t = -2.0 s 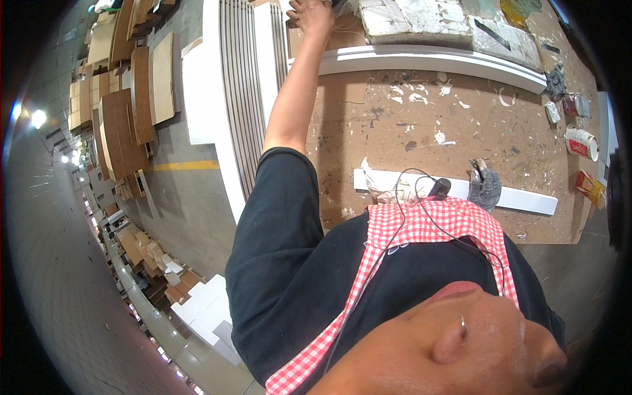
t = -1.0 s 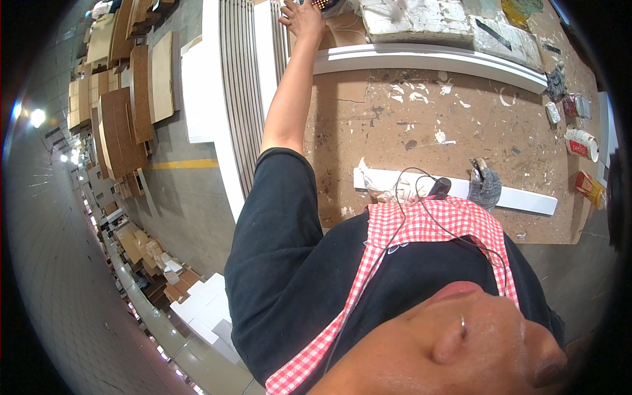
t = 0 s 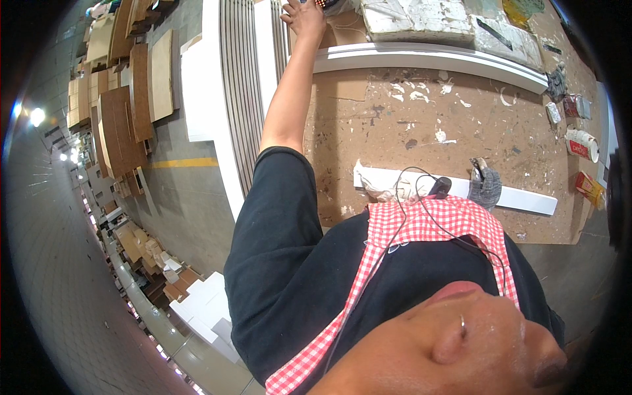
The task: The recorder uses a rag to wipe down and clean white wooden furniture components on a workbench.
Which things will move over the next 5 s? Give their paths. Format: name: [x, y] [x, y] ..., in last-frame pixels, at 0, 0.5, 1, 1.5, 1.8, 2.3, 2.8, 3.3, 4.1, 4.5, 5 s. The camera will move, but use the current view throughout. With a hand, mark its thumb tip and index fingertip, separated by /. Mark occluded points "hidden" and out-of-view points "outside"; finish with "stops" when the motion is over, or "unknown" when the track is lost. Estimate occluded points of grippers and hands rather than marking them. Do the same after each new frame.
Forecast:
left hand: [316, 5]/outside [309, 8]/[298, 6] [316, 14]/[301, 12] [317, 14]/[304, 8] [316, 13]/[301, 4] [314, 14]/[298, 5] [322, 12]/[308, 3] [322, 9]/[312, 1] stops

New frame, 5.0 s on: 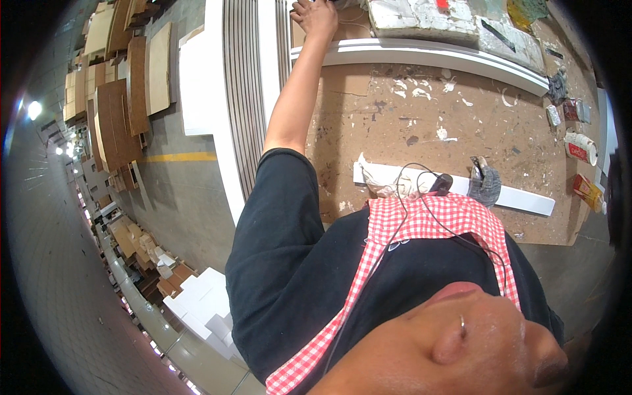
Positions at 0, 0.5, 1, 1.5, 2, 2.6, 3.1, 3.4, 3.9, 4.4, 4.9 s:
long white wooden board: [458, 186] [458, 186] [458, 186] [458, 186] [475, 190] [476, 195] [479, 188] [481, 177] [472, 178] [490, 174] [463, 169]
crumpled cream rag: [387, 184] [387, 184] [387, 184] [408, 195] [336, 196] [341, 198] stops
small metal scraper blade: [477, 165] [476, 164] [482, 193] [489, 197] [435, 204] [385, 208] [405, 200] [443, 182] [487, 182] [459, 180] [472, 174]
left hand: [328, 2]/outside [347, 85]/[344, 71] [383, 201]/[379, 186] [399, 251]/[397, 236] [366, 235]/[354, 221] [384, 225]/[375, 210] [390, 221]/[380, 205] [391, 208]/[381, 194] [399, 209]/[389, 192] [400, 207]/[391, 198] [414, 223]/[406, 200]
right hand: [475, 170]/[481, 160] [474, 168]/[479, 158] [481, 203]/[487, 188] [487, 208]/[489, 196] [439, 211]/[441, 204] [387, 218]/[393, 209] [409, 208]/[411, 201] [440, 190]/[443, 184] [486, 188]/[487, 185] [462, 188]/[462, 181] [481, 186]/[480, 176]

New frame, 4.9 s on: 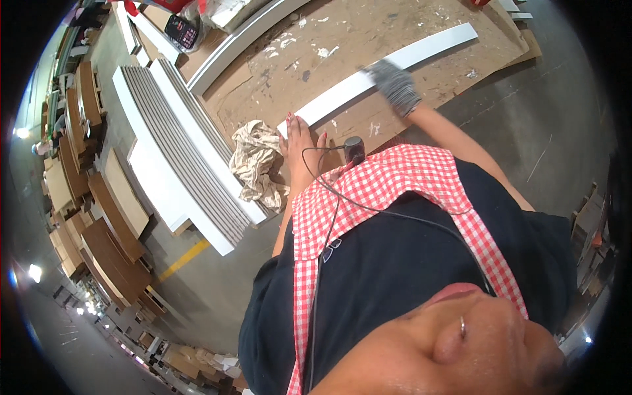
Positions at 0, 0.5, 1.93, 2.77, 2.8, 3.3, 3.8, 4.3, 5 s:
long white wooden board: [367, 78] [390, 70] [385, 89] [386, 95] [386, 94] [390, 94] [399, 73] [386, 75] [397, 85]
small metal scraper blade: [363, 69] [456, 30] [298, 125] [287, 124] [286, 124] [305, 115] [365, 74] [396, 58] [491, 35]
left hand: [322, 137]/[299, 119] [323, 138]/[304, 118] [299, 156]/[289, 146] [303, 163]/[291, 150] [303, 163]/[290, 150] [306, 164]/[293, 151] [313, 148]/[295, 136] [324, 137]/[306, 114] [300, 147]/[290, 128]
right hand: [381, 74]/[375, 68] [458, 36]/[457, 31] [306, 127]/[305, 122] [292, 130]/[294, 124] [292, 128]/[294, 123] [308, 118]/[311, 113] [372, 84]/[371, 78] [400, 68]/[397, 59] [494, 37]/[496, 39]

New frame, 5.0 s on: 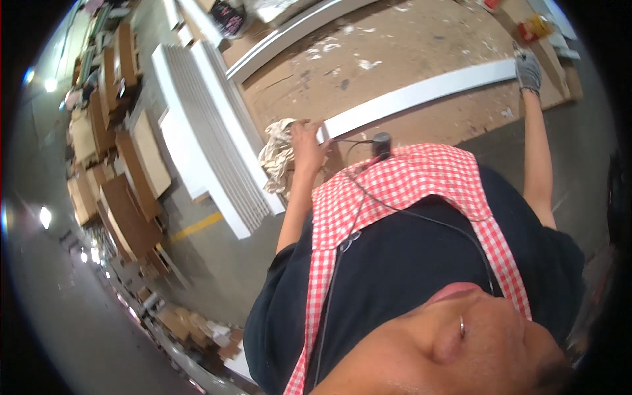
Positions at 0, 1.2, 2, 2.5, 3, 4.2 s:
long white wooden board: [425, 92] [422, 90] [412, 88] [420, 80] [416, 94] [413, 90]
small metal scraper blade: [516, 49] [529, 60] [467, 68] [334, 110] [343, 111] [340, 108]
left hand: [328, 141]/[320, 123] [320, 140]/[318, 129] [321, 140]/[310, 123] [331, 128]/[320, 120] [328, 136]/[316, 135] [319, 137]/[314, 133]
right hand: [519, 52]/[521, 54] [530, 63]/[533, 69] [472, 77]/[472, 68] [343, 117]/[345, 110] [345, 112]/[351, 110] [343, 111]/[350, 106]

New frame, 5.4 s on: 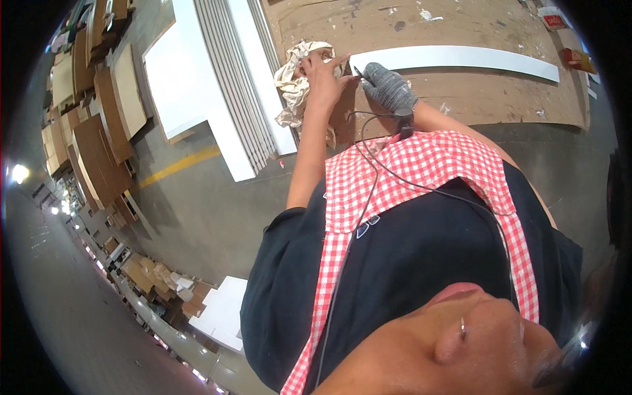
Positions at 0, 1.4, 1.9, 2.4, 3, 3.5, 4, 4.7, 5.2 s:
small metal scraper blade: [358, 73] [514, 40] [512, 42] [507, 32] [409, 50] [359, 79] [404, 56] [417, 57] [561, 70]
left hand: [350, 78]/[349, 58] outside outside outside [380, 91]/[358, 64] [357, 96]/[344, 78] [360, 91]/[345, 72] [363, 94]/[341, 77] [358, 87]/[344, 65]
right hand: [364, 82]/[366, 73] [512, 41]/[512, 43] [511, 44]/[514, 46] [506, 35]/[508, 37] [416, 59]/[419, 54] [366, 87]/[371, 82] [407, 61]/[413, 61] [421, 60]/[423, 58] [560, 68]/[561, 71]

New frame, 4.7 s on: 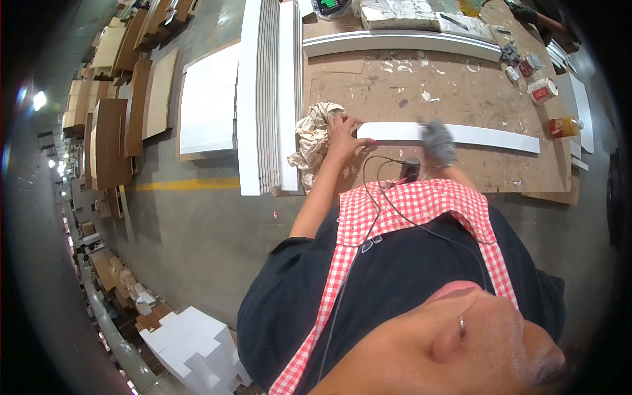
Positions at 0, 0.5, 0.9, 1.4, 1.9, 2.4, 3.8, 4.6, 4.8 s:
long white wooden board: [455, 133] [455, 135] [459, 141] [450, 140] [461, 143] [464, 135] [446, 133] [445, 137] [443, 138]
small metal scraper blade: [422, 125] [550, 152] [532, 125] [433, 120] [376, 135] [423, 125] [548, 151] [539, 123] [496, 109]
left hand: [370, 142]/[358, 125] [368, 135]/[363, 115] [387, 147]/[376, 123] [371, 152]/[362, 134] [365, 150]/[364, 129] [386, 146]/[377, 119] [341, 129]/[336, 106] [343, 111]/[348, 128] [339, 118]/[343, 132]
right hand: [424, 128]/[427, 127] [549, 150]/[549, 153] [530, 130]/[529, 135] [438, 127]/[440, 129] [380, 147]/[388, 142] [422, 129]/[424, 125] [546, 142]/[546, 150] [536, 131]/[538, 131] [495, 115]/[496, 115]

